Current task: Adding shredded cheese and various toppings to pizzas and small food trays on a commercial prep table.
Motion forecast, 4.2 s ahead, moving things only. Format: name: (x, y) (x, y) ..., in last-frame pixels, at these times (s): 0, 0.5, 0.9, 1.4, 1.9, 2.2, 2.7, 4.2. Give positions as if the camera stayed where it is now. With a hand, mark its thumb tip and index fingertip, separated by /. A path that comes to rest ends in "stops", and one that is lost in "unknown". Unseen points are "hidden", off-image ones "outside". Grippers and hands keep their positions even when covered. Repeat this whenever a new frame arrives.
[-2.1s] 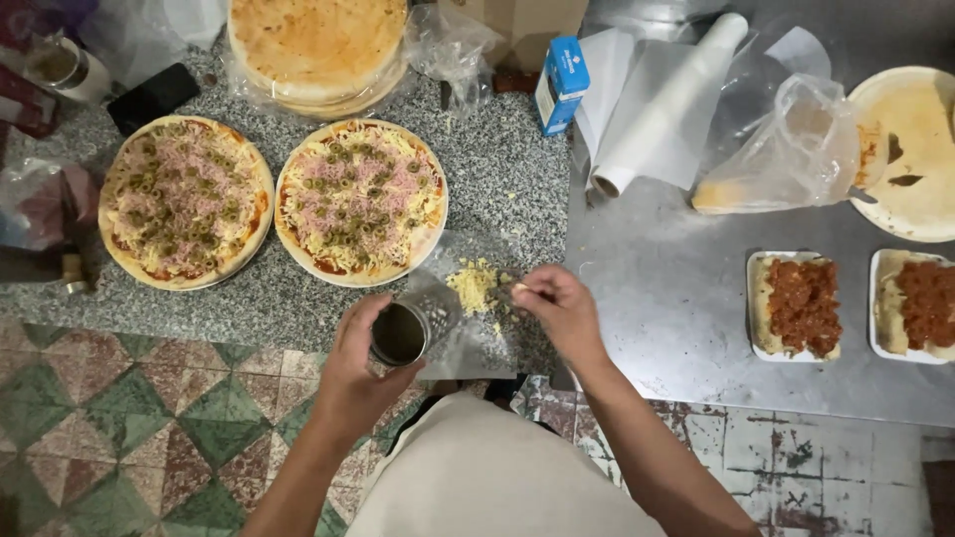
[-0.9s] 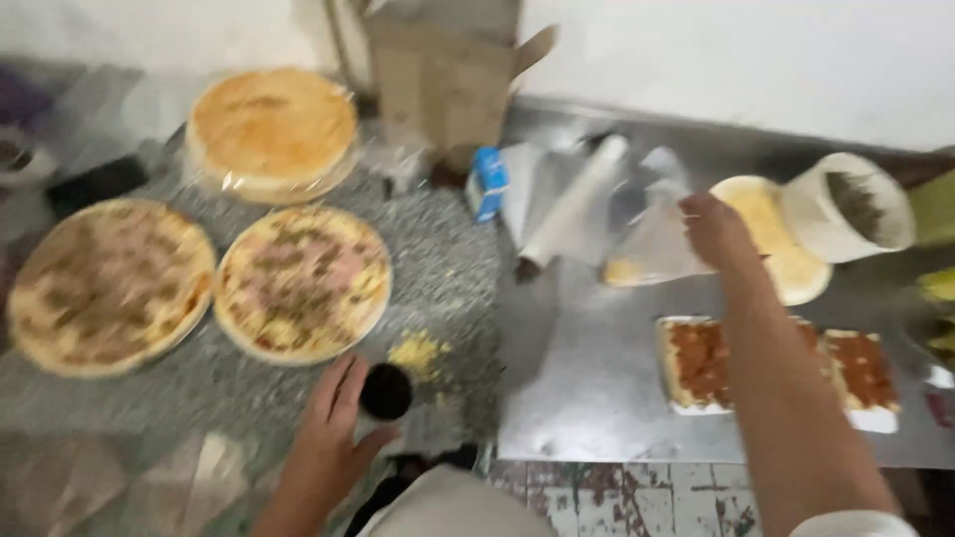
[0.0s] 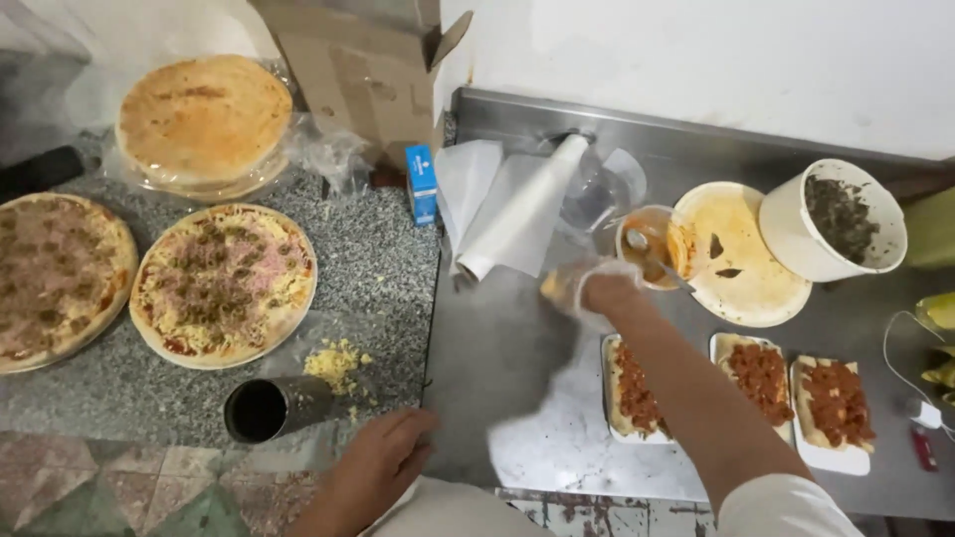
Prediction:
clear plastic cheese bag: (589, 289) (567, 316) (554, 335) (532, 324) (515, 323) (511, 315) (505, 313) (404, 332)
yellow cheese wedge: (552, 286) (525, 303) (532, 317) (521, 309) (541, 309) (552, 309) (572, 308) hidden
left hand: (431, 447)/(442, 418) (520, 336)/(519, 315) (512, 322)/(504, 322) (471, 299)/(471, 301) (495, 307)/(478, 295) (468, 298)/(466, 296) (450, 293)/(438, 285) (291, 441)/(250, 380)
right hand: (554, 289)/(558, 284) (563, 323)/(558, 316) (522, 332)/(527, 319) (537, 316)/(534, 314) (522, 324)/(528, 308) (517, 328)/(516, 300) (590, 295)/(585, 288) (316, 373)/(294, 374)

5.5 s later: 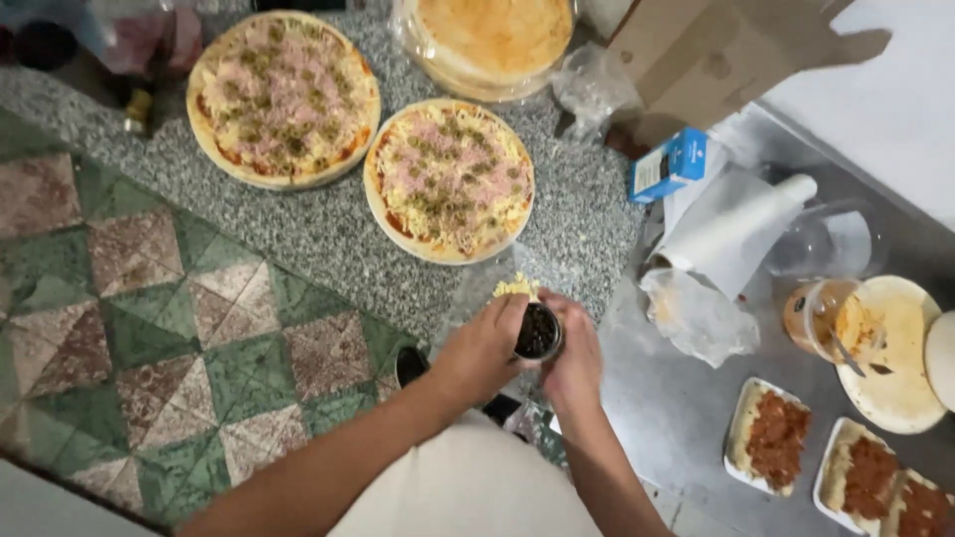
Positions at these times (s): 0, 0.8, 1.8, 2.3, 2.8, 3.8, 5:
right hand: (577, 310)/(547, 304) (556, 299)/(530, 295) (556, 299)/(532, 295) (556, 301)/(530, 298) (552, 296)/(535, 297) (559, 304)/(545, 300) (616, 308)/(622, 301)

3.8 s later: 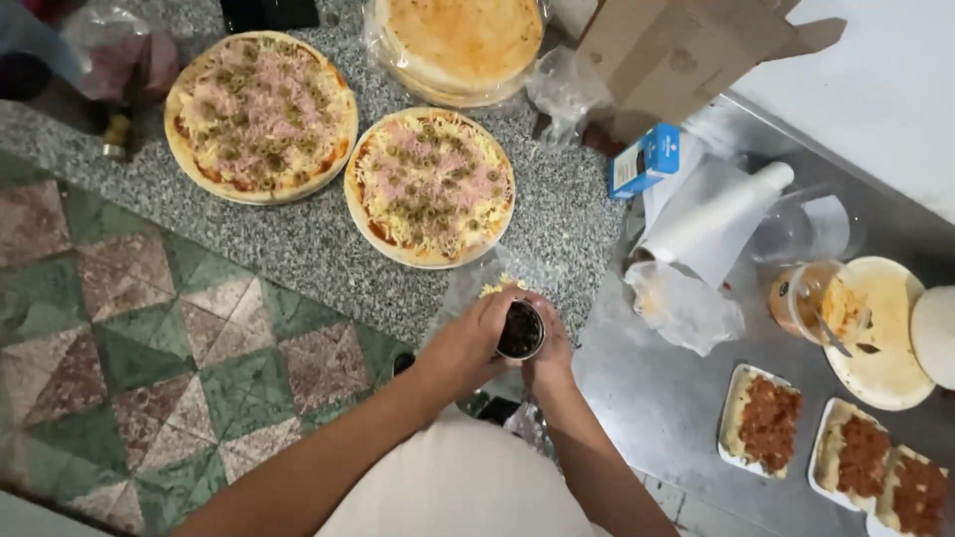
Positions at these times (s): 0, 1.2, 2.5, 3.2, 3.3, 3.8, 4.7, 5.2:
yellow cheese wedge: hidden (632, 273) hidden hidden hidden (551, 296) hidden hidden
right hand: (540, 298)/(527, 294) (598, 298)/(603, 291) (549, 308)/(539, 305) (554, 294)/(546, 274) (556, 295)/(547, 284) (558, 298)/(543, 286) (558, 301)/(541, 293) (549, 305)/(535, 307)

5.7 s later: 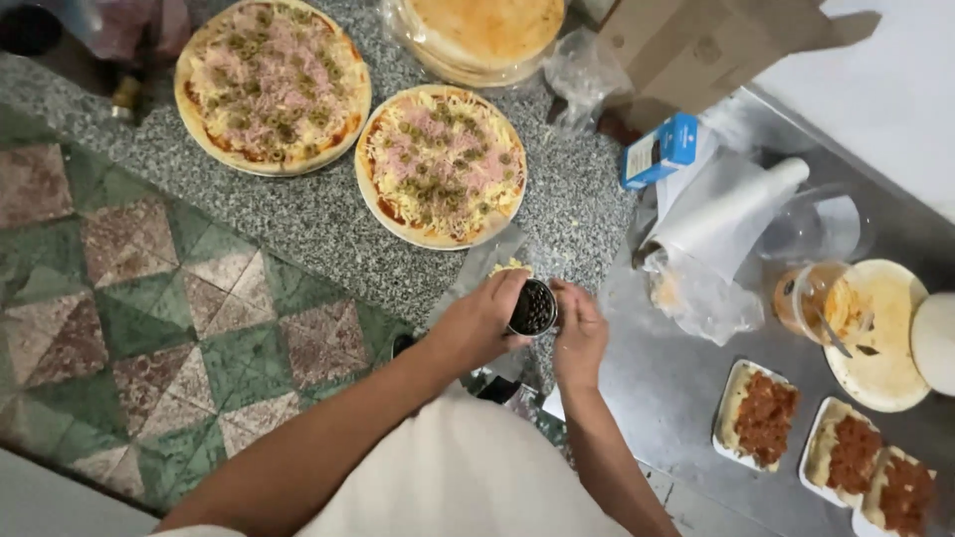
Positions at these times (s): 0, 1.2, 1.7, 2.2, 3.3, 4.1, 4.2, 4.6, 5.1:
right hand: (561, 296)/(548, 293) (563, 296)/(546, 288) (564, 303)/(543, 299) (559, 308)/(541, 300) (558, 312)/(550, 286) (553, 310)/(551, 294) (552, 313)/(548, 297) (540, 308)/(538, 291) (549, 316)/(549, 295)

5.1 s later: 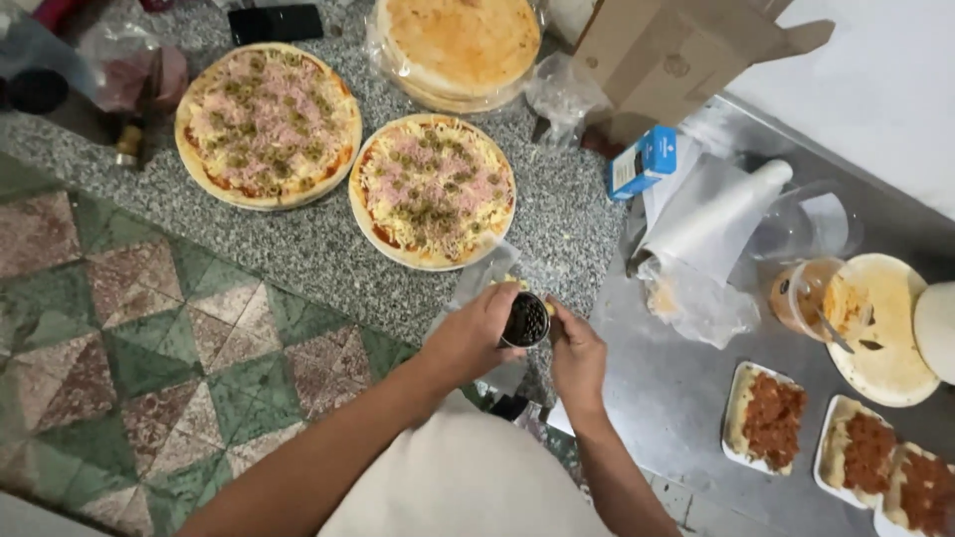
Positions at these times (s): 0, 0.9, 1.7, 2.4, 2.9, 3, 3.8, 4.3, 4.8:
cylindrical metal grater: (525, 319) (519, 313) (537, 227) (581, 184) stops
yellow cheese wedge: (549, 307) (554, 302) (594, 282) (599, 256) stops
clear plastic sheet: (483, 274) (483, 274) (483, 274) (483, 274) (483, 274) (483, 274) (483, 274) (516, 314) (528, 323)
left hand: (520, 350)/(519, 282) (523, 351)/(517, 284) (574, 266)/(557, 191) (536, 270)/(541, 239) (515, 288)/(525, 270) (524, 289)/(530, 277) (518, 307)/(533, 290) (516, 249)/(527, 242) (519, 260)/(525, 252)
right hand: (547, 319)/(544, 298) (549, 318)/(546, 300) (604, 278)/(608, 265) (538, 383)/(531, 371) (520, 389)/(513, 375) (520, 388)/(514, 374) (516, 389)/(511, 369) (521, 373)/(535, 357) (534, 389)/(543, 367)

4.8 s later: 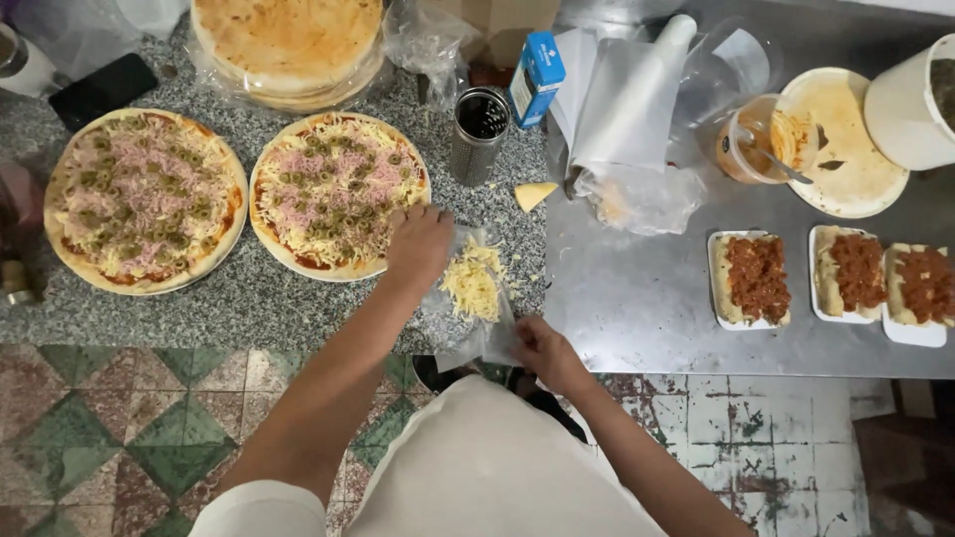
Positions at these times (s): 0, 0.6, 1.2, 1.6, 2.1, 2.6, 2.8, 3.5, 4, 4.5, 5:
handful of shredded cheese: hidden hidden hidden hidden hidden hidden hidden hidden (458, 254) (725, 297) (801, 266)
left hand: (446, 238)/(449, 227) (498, 229)/(482, 223) (507, 231)/(507, 234) (510, 229)/(515, 231) (490, 238)/(496, 242) (481, 244)/(487, 242) (494, 235)/(504, 220) (471, 275)/(494, 267) (457, 260)/(458, 241) (722, 309)/(734, 298) (795, 263)/(804, 258)
right hand: (517, 350)/(518, 327) (514, 329)/(522, 317) (519, 309)/(521, 310) (530, 306)/(534, 295) (538, 288)/(533, 278) (513, 291)/(504, 277) (537, 290)/(534, 281) (518, 334)/(503, 316) (587, 388)/(582, 371) (694, 437)/(687, 423) (814, 477)/(807, 462)

